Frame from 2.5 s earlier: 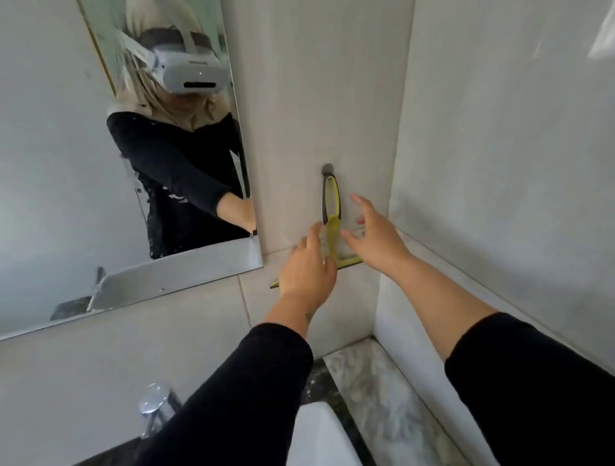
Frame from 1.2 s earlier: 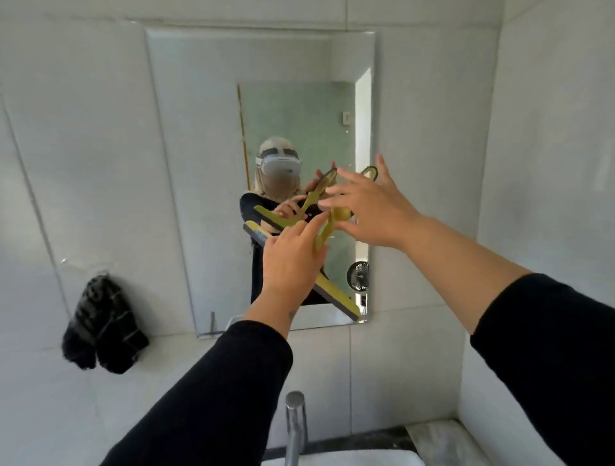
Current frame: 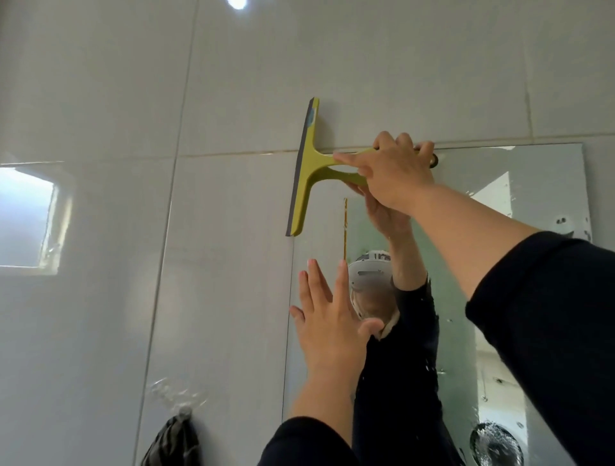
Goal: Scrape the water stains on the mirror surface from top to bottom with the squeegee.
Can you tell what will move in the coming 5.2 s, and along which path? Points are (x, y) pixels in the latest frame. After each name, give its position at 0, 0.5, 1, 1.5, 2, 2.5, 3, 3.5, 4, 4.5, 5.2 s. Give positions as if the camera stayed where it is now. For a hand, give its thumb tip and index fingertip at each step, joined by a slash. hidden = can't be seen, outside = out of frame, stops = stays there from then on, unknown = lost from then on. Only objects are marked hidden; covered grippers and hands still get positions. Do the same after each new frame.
yellow squeegee: (325, 161) (352, 164) (423, 163) (513, 170) (566, 169) (588, 179) (549, 217) (430, 228) (389, 237) (361, 249) (432, 259)
left hand: (380, 313)/(341, 257) (381, 313)/(341, 257) (440, 328)/(403, 263) (436, 339)/(403, 267) (439, 333)/(403, 266) (458, 341)/(440, 267) (432, 331)/(407, 271) (375, 356)/(335, 291) (370, 363)/(334, 295) (368, 361)/(333, 297) (391, 367)/(349, 307)
right hand: (363, 156)/(335, 143) (392, 159)/(362, 143) (471, 155)/(434, 142) (580, 175)/(534, 152) outside/(591, 155) outside/(605, 178) (525, 255)/(541, 221) (407, 261)/(430, 227) (377, 270)/(391, 231) (355, 286)/(361, 243) (482, 288)/(439, 251)

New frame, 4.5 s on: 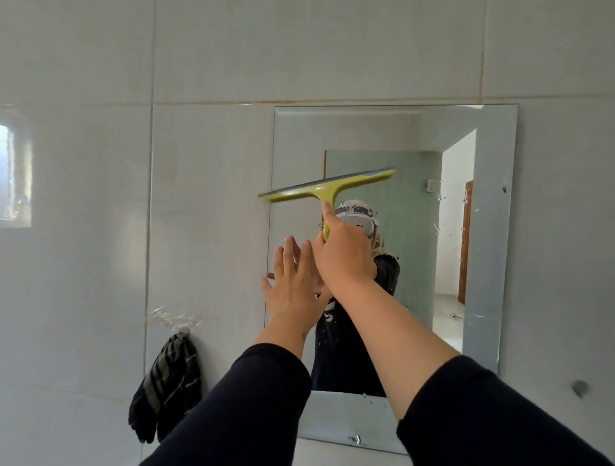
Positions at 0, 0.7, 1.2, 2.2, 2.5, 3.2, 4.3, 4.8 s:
yellow squeegee: (327, 195) (383, 203) (448, 210) (411, 249) (354, 252) (353, 273) (453, 316) (389, 327)
left hand: (331, 286)/(305, 237) (349, 289)/(317, 245) (374, 286)/(348, 236) (337, 297)/(309, 243) (305, 302)/(279, 248) (327, 308)/(303, 259) (356, 325)/(336, 273) (308, 321)/(307, 273)
right hand: (321, 226)/(327, 191) (419, 226)/(390, 197) (470, 242)/(453, 209) (386, 274)/(404, 248) (340, 285)/(353, 251) (390, 303)/(355, 271) (443, 358)/(452, 317) (371, 367)/(390, 329)

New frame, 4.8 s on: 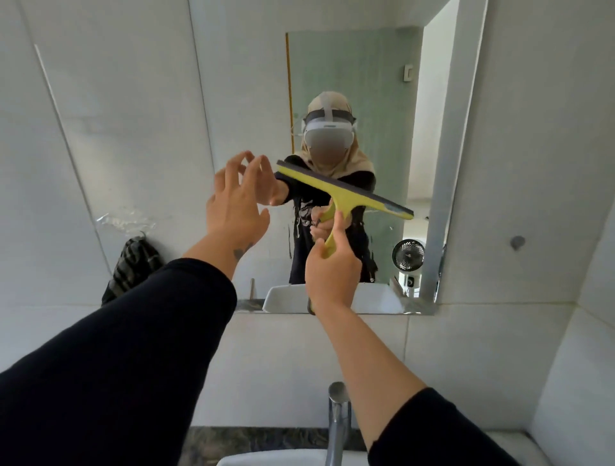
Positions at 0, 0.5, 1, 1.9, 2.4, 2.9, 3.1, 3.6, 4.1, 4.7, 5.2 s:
yellow squeegee: (343, 202) (263, 216) (317, 225) (408, 263) (351, 280) (289, 295) (279, 302) (332, 303) (385, 305) (412, 318) (419, 332)
left hand: (263, 209)/(256, 157) (222, 238)/(216, 190) (282, 256)/(284, 205) (314, 261)/(319, 208) (274, 260)/(280, 213) (249, 269)/(254, 223) (262, 271)/(262, 225) (309, 294)/(306, 246) (346, 299)/(356, 251) (347, 303)/(359, 252) (356, 308)/(360, 255)
right hand: (326, 240)/(344, 204) (282, 258)/(272, 215) (353, 252)/(322, 217) (388, 293)/(398, 255) (330, 305)/(348, 273) (282, 321)/(286, 285) (293, 330)/(280, 291) (369, 312)/(330, 284) (410, 327)/(380, 294) (423, 350)/(408, 312) (422, 362)/(412, 322)

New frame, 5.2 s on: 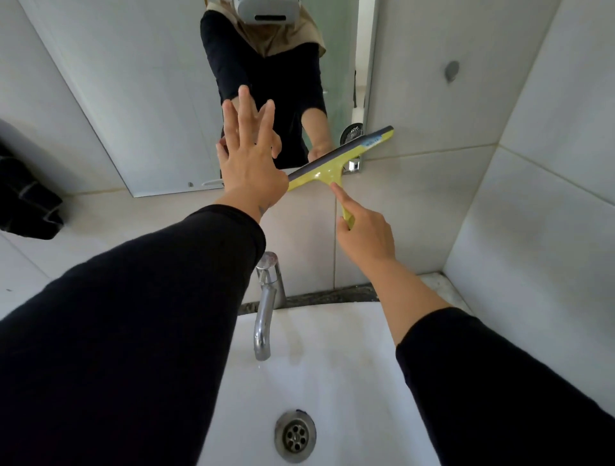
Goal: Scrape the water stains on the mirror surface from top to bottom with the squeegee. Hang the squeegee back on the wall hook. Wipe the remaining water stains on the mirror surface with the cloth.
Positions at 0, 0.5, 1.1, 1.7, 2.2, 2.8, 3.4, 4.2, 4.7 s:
yellow squeegee: (332, 176) (349, 208) (394, 241) (417, 196) (439, 151) (436, 149) (425, 144) hidden hidden
black plaid cloth: (25, 197) (25, 197) (25, 197) (25, 197) (25, 197) (25, 197) (25, 197) outside outside
left hand: (272, 171)/(268, 101) (285, 194)/(282, 136) (354, 167)/(359, 140) (342, 177)/(343, 178) (365, 181)/(368, 181) (380, 207)/(379, 183) (146, 183)/(160, 178) outside outside
right hand: (345, 218)/(335, 178) (360, 242)/(350, 205) (422, 252)/(403, 220) (476, 132)/(472, 112) (449, 73)/(457, 66) (447, 85)/(452, 70) (213, 141)/(213, 126) outside outside

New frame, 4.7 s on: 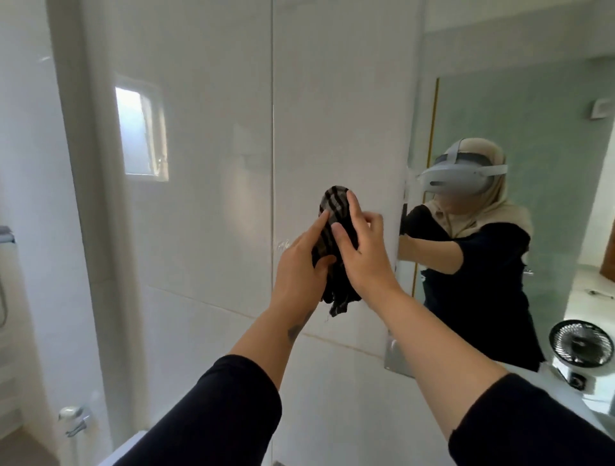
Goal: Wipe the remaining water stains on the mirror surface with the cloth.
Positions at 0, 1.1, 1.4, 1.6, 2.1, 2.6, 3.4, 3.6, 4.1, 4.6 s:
black plaid cloth: (337, 250) (496, 37) (571, 10) outside outside outside (508, 117) (512, 152) outside outside
left hand: (325, 253)/(327, 208) (444, 204)/(436, 135) (450, 211)/(433, 135) (452, 210)/(429, 134) (513, 178)/(503, 104) (509, 186)/(500, 109) (415, 176)/(413, 147) (408, 204)/(402, 168) (472, 234)/(478, 175) (477, 245)/(481, 183)
right hand: (336, 220)/(350, 186) (412, 23)/outside outside outside outside outside (429, 100)/(430, 58) (433, 148)/(424, 111) (601, 117)/outside outside

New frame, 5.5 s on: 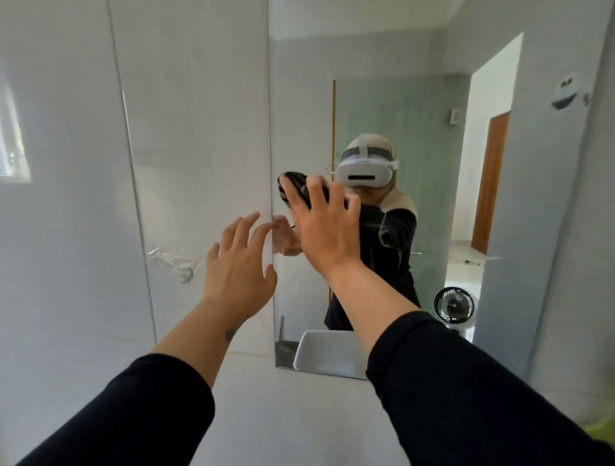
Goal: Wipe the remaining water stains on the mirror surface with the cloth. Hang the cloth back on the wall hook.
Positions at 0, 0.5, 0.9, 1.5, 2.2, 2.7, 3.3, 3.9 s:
black plaid cloth: (357, 223) (385, 288) (480, 291) (485, 346) (347, 346) (426, 375) (516, 437) (335, 402)
left hand: (271, 264)/(269, 220) (293, 307)/(288, 260) (346, 311)/(340, 252) (352, 313)/(343, 259) (273, 371)/(256, 325) (331, 392)/(321, 339) (451, 407)/(444, 361) (298, 358)/(317, 338)
right hand: (297, 218)/(291, 174) (332, 273)/(317, 244) (435, 262)/(442, 229) (473, 315)/(498, 296) (301, 345)/(280, 314) (377, 360)/(362, 334) (505, 395)/(524, 359) (344, 346)/(328, 328)

